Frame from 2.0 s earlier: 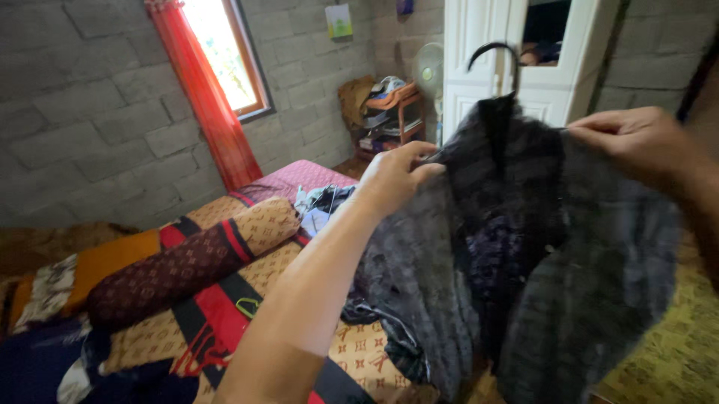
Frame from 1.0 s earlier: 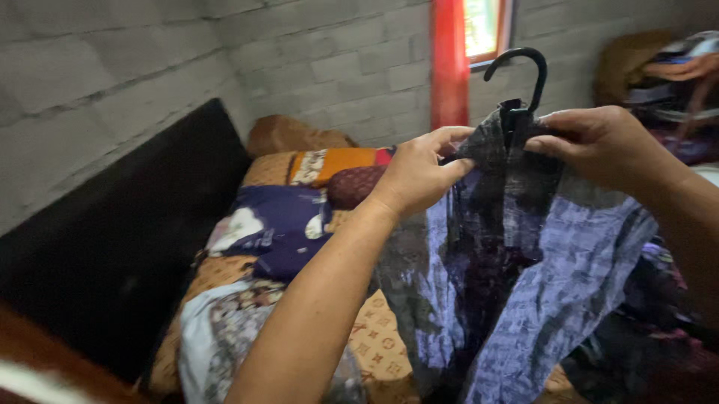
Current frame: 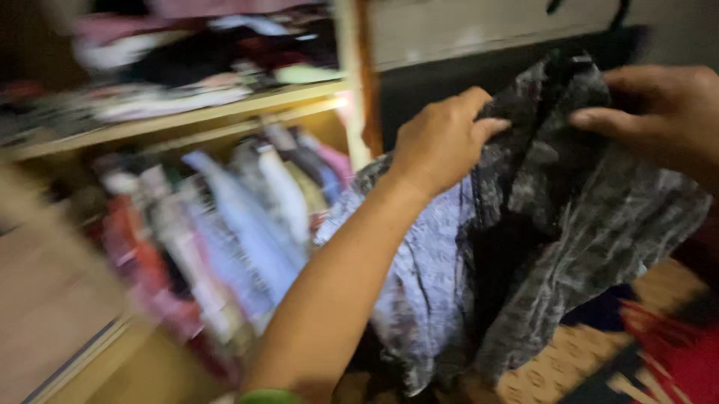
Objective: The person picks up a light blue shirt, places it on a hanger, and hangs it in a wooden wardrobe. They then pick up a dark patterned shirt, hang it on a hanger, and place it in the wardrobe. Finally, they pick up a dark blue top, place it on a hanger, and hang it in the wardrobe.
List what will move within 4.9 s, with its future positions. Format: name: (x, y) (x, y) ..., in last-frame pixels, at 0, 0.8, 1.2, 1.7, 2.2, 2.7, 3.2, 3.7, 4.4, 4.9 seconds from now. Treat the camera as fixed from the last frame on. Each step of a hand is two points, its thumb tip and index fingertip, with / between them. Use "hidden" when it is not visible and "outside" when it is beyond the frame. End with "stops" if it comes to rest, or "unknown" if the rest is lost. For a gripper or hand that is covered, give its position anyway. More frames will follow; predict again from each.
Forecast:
dark patterned shirt with black hanger: (511, 219) (346, 266) (360, 232) (357, 224) (343, 211) (313, 209) (302, 212) (298, 209) (287, 203) (295, 188)
left hand: (507, 120)/(485, 104) (292, 190)/(283, 177) (295, 213)/(278, 193) (321, 229)/(306, 212) (328, 221)/(312, 212) (307, 200)/(288, 182) (282, 203)/(258, 195) (282, 211)/(272, 205) (268, 205)/(258, 203) (282, 149)/(254, 145)
right hand: (583, 123)/(592, 98) (350, 201)/(352, 197) (357, 178)/(358, 172) (345, 169)/(346, 164) (323, 159)/(324, 150) (301, 178)/(299, 170) (286, 178)/(282, 177) (274, 167)/(269, 166) (266, 162)/(266, 162) (283, 152)/(290, 130)

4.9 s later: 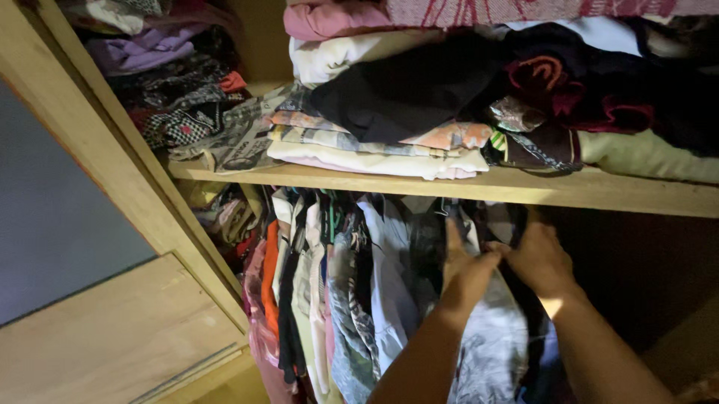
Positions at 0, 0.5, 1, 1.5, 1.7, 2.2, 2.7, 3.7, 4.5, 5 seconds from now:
dark patterned shirt with black hanger: (489, 314) (525, 327) (524, 327) (489, 317) (487, 318) (498, 335) (485, 347) stops
left hand: (497, 245)/(444, 214) (559, 282)/(523, 232) (495, 286)/(461, 267) (517, 358)/(492, 328) (534, 368)/(494, 328) outside/(523, 376) outside/(515, 397) unknown
right hand: (496, 244)/(530, 201) (557, 243)/(571, 213) (546, 301)/(554, 258) (513, 342)/(529, 285) (536, 339)/(546, 289) (498, 343)/(489, 319) outside/(528, 383) unknown

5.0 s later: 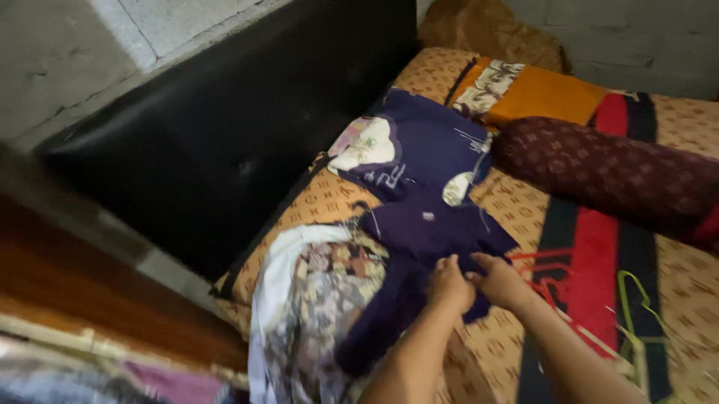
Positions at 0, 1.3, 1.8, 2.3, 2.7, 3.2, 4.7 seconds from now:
dark blue top: (427, 252) (431, 234) (415, 214) (394, 211) (331, 200) (298, 205) (300, 135)
left hand: (468, 279)/(453, 255) (396, 216)/(399, 199) (383, 200)/(382, 199) (349, 152)/(356, 147) (269, 68)/(295, 34) outside outside
right hand: (470, 276)/(475, 255) (409, 221)/(413, 218) (396, 196)/(400, 198) (367, 146)/(375, 140) (307, 61)/(296, 78) (250, 34)/(242, 68) outside

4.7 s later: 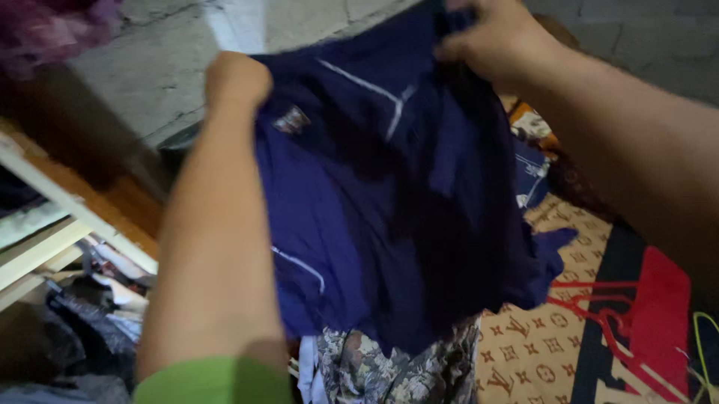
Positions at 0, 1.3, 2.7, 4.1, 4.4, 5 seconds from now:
dark blue top: (393, 185) (443, 137) outside (661, 383) stops
beige shirt: hidden (683, 163) outside (707, 323) outside outside
left hand: (250, 69)/(245, 69) outside outside outside outside outside
right hand: (442, 64)/(452, 22) (645, 6)/outside outside outside outside unknown

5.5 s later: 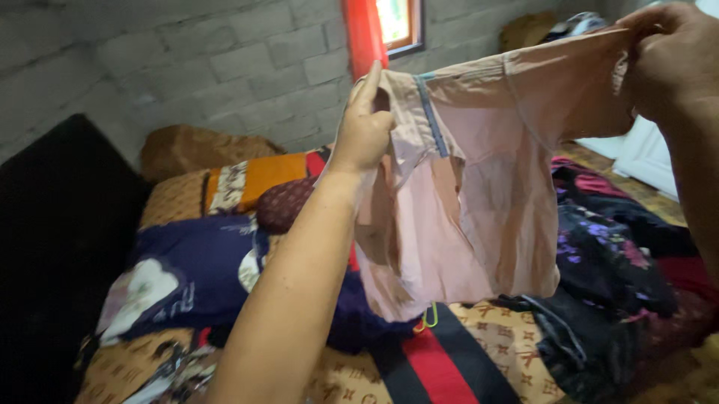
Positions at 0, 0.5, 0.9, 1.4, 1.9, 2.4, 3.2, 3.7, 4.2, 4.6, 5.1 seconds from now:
dark blue top: (354, 314) (354, 314) (354, 314) (354, 314) (354, 314) (354, 314) (354, 314) (363, 302) (350, 304) (320, 230) (347, 206)
beige shirt: (472, 185) (606, 172) (662, 131) (569, 117) (520, 86) (469, 91) (350, 157) stops
left hand: (389, 115)/(376, 59) (624, 101)/(651, 37) (597, 134)/(563, 99) (507, 125)/(515, 126) (506, 105)/(505, 108) (426, 160)/(423, 160) (333, 268)/(326, 266) (339, 326)/(332, 323) (355, 317)/(345, 315) (338, 286)/(325, 299) (333, 210)/(356, 204)
right hand: (630, 41)/(623, 31) (599, 129)/(583, 120) (629, 113)/(619, 96) (597, 94)/(598, 88) (509, 111)/(497, 100) (447, 95)/(445, 86) (351, 227)/(345, 216) (384, 321)/(371, 311) (362, 275)/(354, 272) (338, 205)/(326, 186) (342, 167)/(329, 141)

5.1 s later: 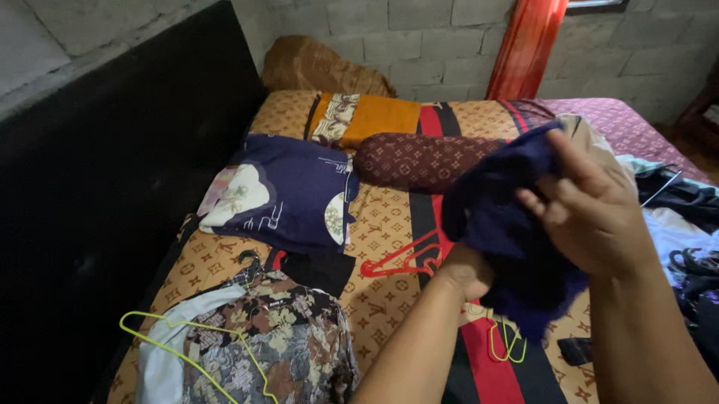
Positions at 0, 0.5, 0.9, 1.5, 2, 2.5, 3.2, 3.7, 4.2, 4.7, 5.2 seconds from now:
dark blue top: (517, 230) (473, 246) (448, 230) (500, 308) (495, 289) (459, 253) (531, 249) (522, 275) (538, 266) (543, 263) (480, 309)
left hand: (481, 219)/(514, 222) (438, 202)/(465, 190) (399, 193)/(419, 175) (499, 206)/(483, 162) (486, 190)/(494, 178) (425, 150)/(434, 140) (406, 151)/(418, 164) (416, 176)/(430, 180) (423, 180)/(447, 178) (466, 209)/(480, 208) (500, 293)/(502, 290)
right hand: (563, 189)/(552, 140) (538, 229)/(530, 190) (483, 311)/(474, 220) (539, 219)/(526, 209) (518, 222)/(512, 210) (509, 266)/(506, 258) (678, 137)/(659, 139) (648, 175)/(635, 178) (624, 187)/(610, 185) (540, 231)/(532, 234) (500, 312)/(487, 293)

